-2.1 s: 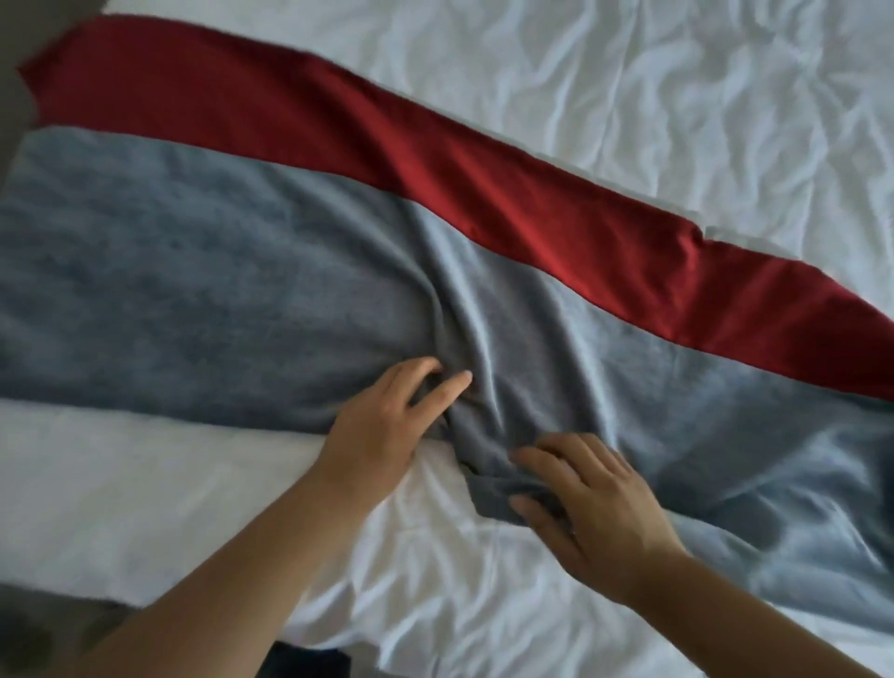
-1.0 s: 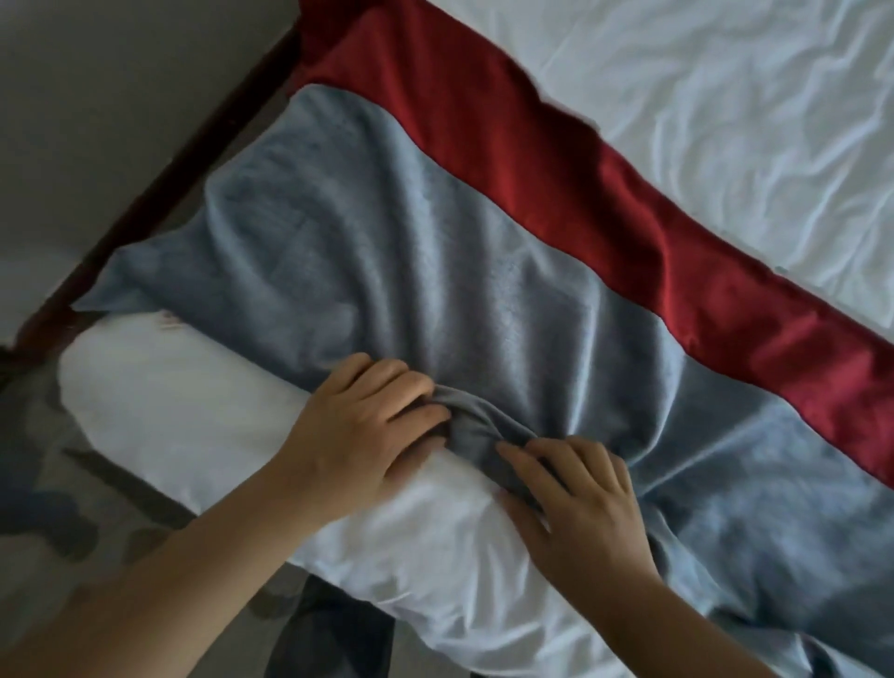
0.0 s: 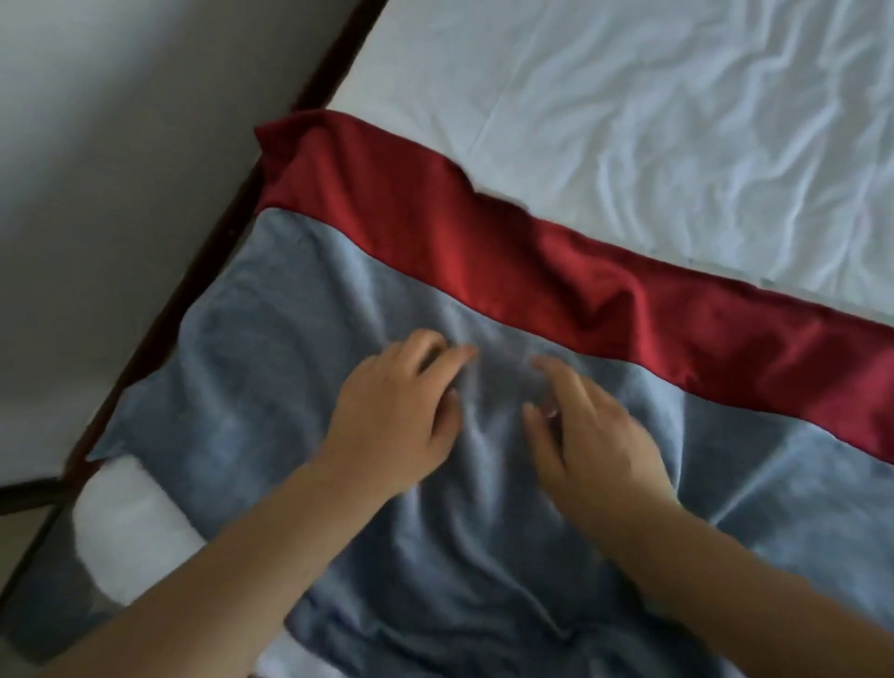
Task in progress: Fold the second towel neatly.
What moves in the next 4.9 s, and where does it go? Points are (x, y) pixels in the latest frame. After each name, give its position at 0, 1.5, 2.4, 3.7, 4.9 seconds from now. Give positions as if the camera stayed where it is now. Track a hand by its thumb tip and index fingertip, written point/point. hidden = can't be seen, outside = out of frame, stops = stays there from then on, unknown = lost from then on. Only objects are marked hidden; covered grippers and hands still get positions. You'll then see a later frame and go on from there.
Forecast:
grey bed runner with red stripe: (503, 405) (566, 258) (521, 310) (379, 235) (780, 414)
left hand: (455, 395)/(470, 348) (444, 309)/(436, 249) (250, 407)/(265, 341) (213, 282)/(231, 271) (753, 241)/(768, 201)
right hand: (531, 405)/(531, 354) (521, 379)/(558, 308) (436, 469)/(439, 459) (215, 269)/(242, 246) outside

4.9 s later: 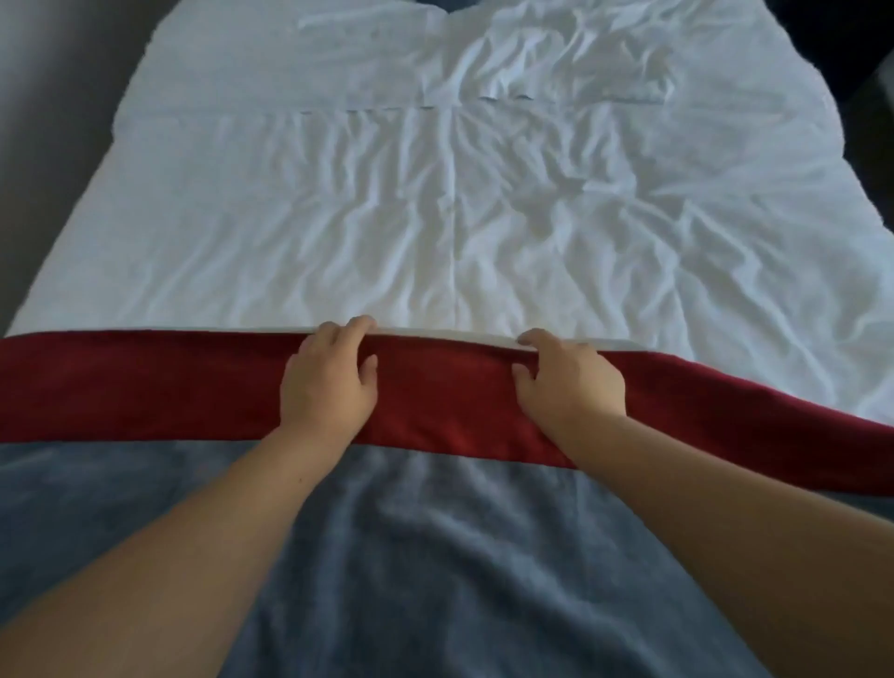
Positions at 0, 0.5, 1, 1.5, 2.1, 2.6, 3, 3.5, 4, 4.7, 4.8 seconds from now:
grey bed runner with red stripe: (454, 510) (438, 472) (598, 519) (722, 573) (802, 652) (711, 524) (679, 518) (512, 499) (328, 482) (286, 469) (289, 468)
left hand: (371, 362)/(368, 326) (363, 323)/(349, 284) (571, 396)/(580, 345) (768, 411)/(759, 406) (805, 505)/(791, 486) (706, 330)/(697, 281) (634, 421)/(626, 367) (447, 394)/(438, 345) (294, 344)/(296, 318) (232, 326)/(239, 324) (221, 324)/(237, 320)
right hand: (521, 357)/(522, 335) (535, 317)/(521, 278) (682, 414)/(679, 364) (832, 521)/(810, 447) outside (878, 349)/(891, 285) (800, 413)/(801, 366) (770, 404)/(787, 366) (331, 341)/(337, 318) (334, 304)/(335, 315) (343, 302)/(336, 309)

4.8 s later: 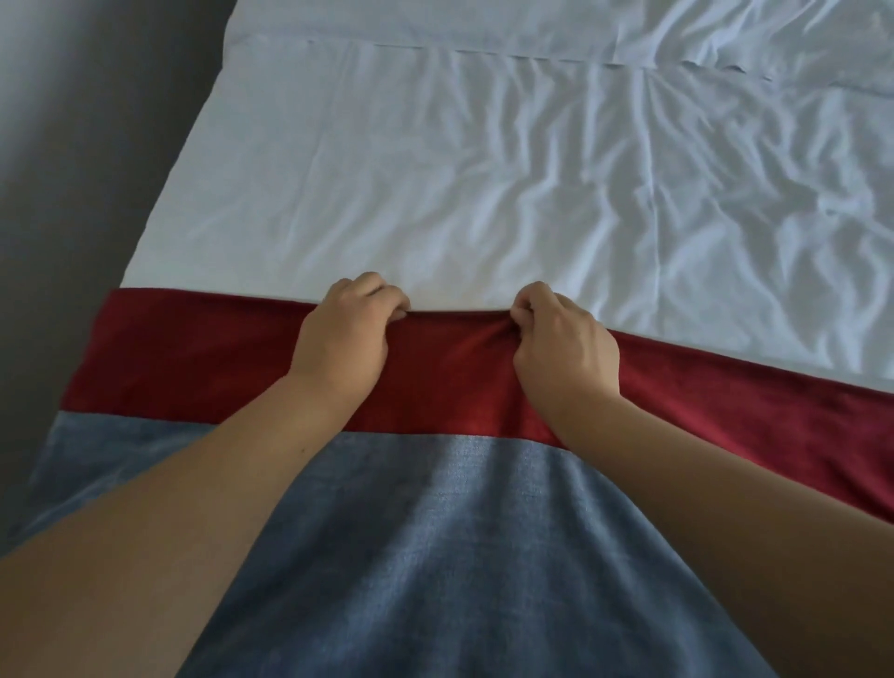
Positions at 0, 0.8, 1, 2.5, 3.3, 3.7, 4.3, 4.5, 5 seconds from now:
grey bed runner with red stripe: (461, 496) (587, 524) (659, 544) (839, 563) outside outside outside outside outside
left hand: (381, 312)/(398, 309) (611, 385)/(618, 333) (702, 389)/(686, 331) (836, 361)/(874, 347) outside outside outside outside outside
right hand: (536, 310)/(525, 317) (647, 396)/(652, 341) (768, 418)/(762, 363) outside outside outside outside outside outside

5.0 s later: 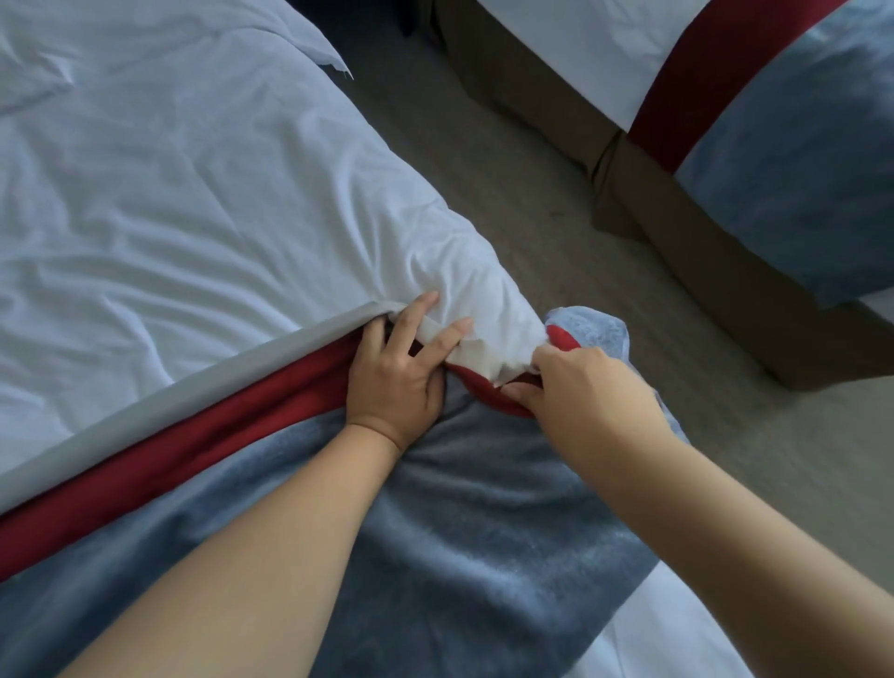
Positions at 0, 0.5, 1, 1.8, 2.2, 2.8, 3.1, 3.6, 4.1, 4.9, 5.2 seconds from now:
grey bed runner with red stripe: (391, 517) (399, 513) (414, 506) (388, 527) (321, 557) (352, 640) (381, 676) (411, 643) (386, 628) (347, 577) (294, 625)
left hand: (439, 348)/(463, 319) (436, 353)/(455, 306) (427, 344)/(419, 303) (448, 339)/(444, 294) (642, 660)/(609, 593) (622, 570)/(629, 586) (629, 593)/(625, 589) outside/(654, 656) outside/(611, 647) outside outside
right hand: (508, 375)/(547, 381) (530, 387)/(583, 349) (669, 275)/(663, 276) (539, 448)/(551, 382) (715, 500)/(708, 457) (670, 526)/(662, 519) (628, 523)/(613, 558) (769, 624)/(758, 596) (773, 653)/(803, 652) (716, 623)/(740, 553) outside/(570, 610)

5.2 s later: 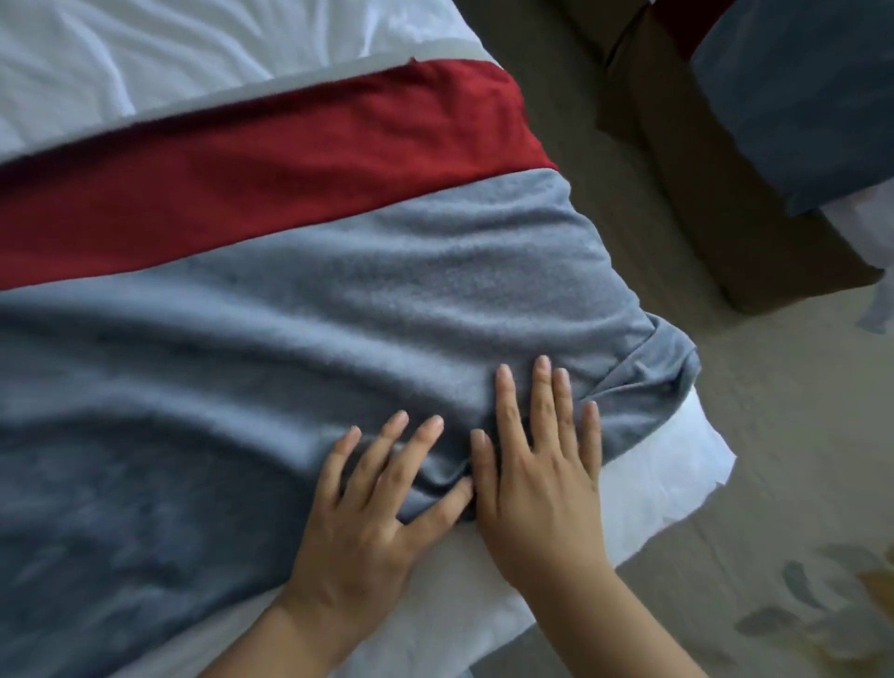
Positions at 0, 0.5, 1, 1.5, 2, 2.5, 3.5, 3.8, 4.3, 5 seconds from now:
grey bed runner with red stripe: (265, 335) (214, 367) (176, 388) (149, 396) (135, 398) (163, 408) (266, 393) (329, 388) (337, 371) (274, 411)
left hand: (428, 483)/(460, 466) (132, 605)/(191, 568) outside/(156, 632) (284, 593)/(206, 508) (344, 540)/(239, 450) (616, 402)/(421, 367) (643, 242)/(482, 310) (613, 224)/(554, 277) (622, 368)/(593, 363) (611, 382)/(607, 363)
right hand: (486, 431)/(512, 371) (331, 533)/(296, 522) (293, 623)/(301, 569) (282, 518)/(297, 397) (292, 501)/(294, 395) (445, 412)/(378, 345) (501, 292)/(428, 303) (522, 150)/(457, 140) (469, 65)/(437, 43) outside

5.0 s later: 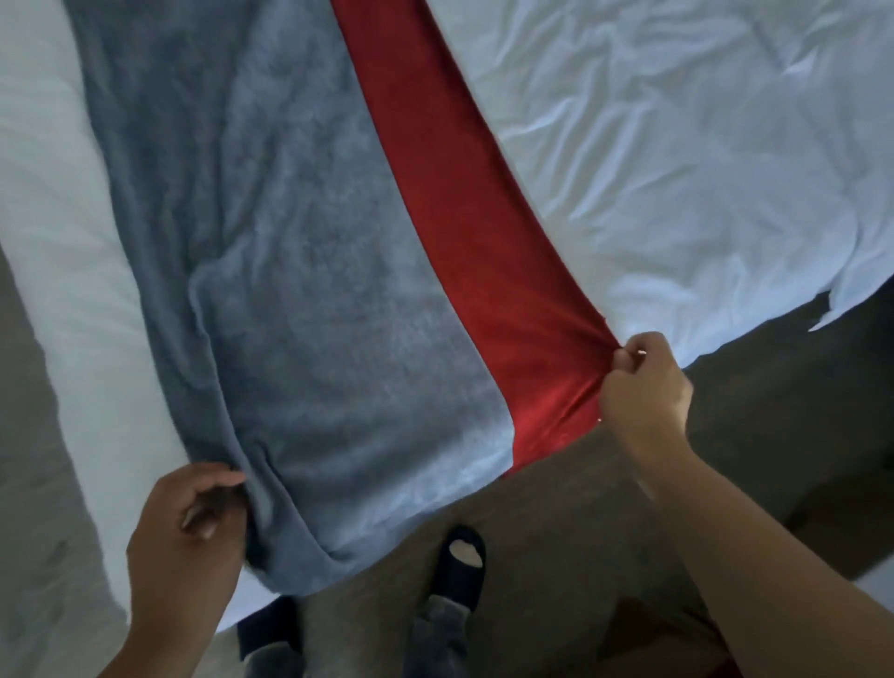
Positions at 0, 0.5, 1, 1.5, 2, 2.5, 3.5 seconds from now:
grey bed runner with red stripe: (307, 238) (323, 211) (338, 233) (340, 219) (328, 140) stops
left hand: (240, 499)/(243, 483) (301, 503)/(287, 478) (249, 492)/(272, 474) (417, 427)/(387, 350) (382, 422)/(365, 359) (301, 261)/(306, 203) (259, 288)/(294, 196)
right hand: (633, 370)/(621, 356) (647, 327)/(650, 328) (625, 343)/(626, 331) (512, 390)/(519, 339) (518, 347)/(560, 324) (354, 257)/(417, 256) (340, 283)/(401, 243)

